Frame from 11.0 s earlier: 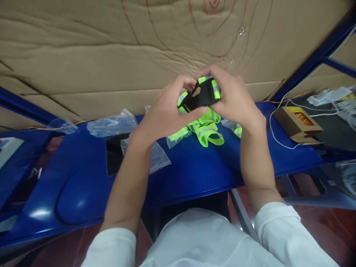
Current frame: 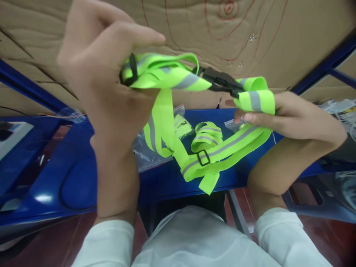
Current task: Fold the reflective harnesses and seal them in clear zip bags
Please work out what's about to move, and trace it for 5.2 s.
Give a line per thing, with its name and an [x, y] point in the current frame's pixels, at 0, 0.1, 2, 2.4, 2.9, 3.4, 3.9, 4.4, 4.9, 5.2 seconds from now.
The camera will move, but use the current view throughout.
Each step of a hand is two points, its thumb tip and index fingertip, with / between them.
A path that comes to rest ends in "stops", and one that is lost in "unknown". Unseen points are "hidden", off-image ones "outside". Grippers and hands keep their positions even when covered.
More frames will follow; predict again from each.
neon green reflective harness with black buckle: [197, 104] [203, 93] [237, 122] [215, 127] [203, 126] [205, 126] [207, 120] [208, 118] [208, 114] [207, 114]
left hand: [157, 76]/[162, 38] [149, 73]/[161, 42] unknown

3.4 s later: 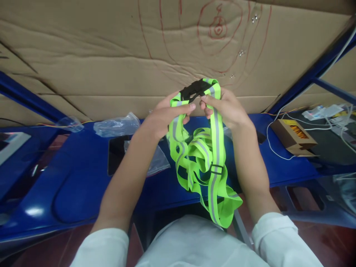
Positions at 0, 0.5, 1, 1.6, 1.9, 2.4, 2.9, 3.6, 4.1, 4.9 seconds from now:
neon green reflective harness with black buckle: [200, 133] [201, 129] [202, 126] [203, 122] [201, 123] [206, 119] [201, 123] [195, 127] [189, 128] [188, 129]
left hand: [200, 106]/[195, 97] [201, 119]/[201, 106] [205, 106]/[206, 98] [204, 102]/[199, 97] [200, 98]/[199, 102] [180, 93]/[187, 99] [210, 105]/[203, 98] [194, 98]/[195, 96] [184, 91]/[187, 93] [186, 96]/[185, 95]
right hand: [197, 94]/[203, 100] [205, 95]/[207, 102] unknown

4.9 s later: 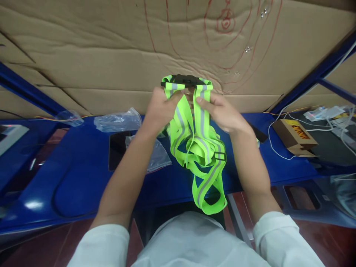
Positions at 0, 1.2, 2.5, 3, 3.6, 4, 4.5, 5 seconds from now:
neon green reflective harness with black buckle: [192, 126] [198, 137] [199, 138] [199, 134] [196, 130] [200, 123] [209, 105] [246, 80]
left hand: [191, 91]/[189, 91] [209, 122]/[204, 107] [209, 119]/[208, 114] [210, 113]/[210, 113] [206, 113]/[196, 102] [208, 112]/[208, 106] [210, 113]/[209, 101] [191, 100]/[188, 102]
right hand: [193, 95]/[187, 99] [201, 105]/[205, 106] [200, 110]/[199, 98] [201, 100]/[199, 94] [202, 112]/[193, 102] [209, 99]/[210, 88] [227, 74]/[220, 66] [289, 56]/[300, 42]

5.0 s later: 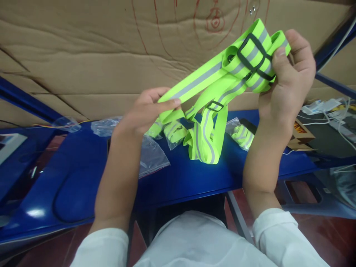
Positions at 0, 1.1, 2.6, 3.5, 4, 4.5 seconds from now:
neon green reflective harness with black buckle: [236, 78] [217, 82] [184, 106] [206, 92] [195, 98] [177, 99]
left hand: [183, 100]/[181, 102] [197, 112]/[195, 88] [192, 98]/[191, 95] [212, 119]/[209, 111] [209, 114]/[207, 109] [192, 89]/[193, 90]
right hand: [277, 52]/[287, 38] [241, 56]/[235, 43] [194, 112]/[187, 108] [210, 82]/[214, 77] [204, 89]/[197, 75] [192, 109]/[175, 90]

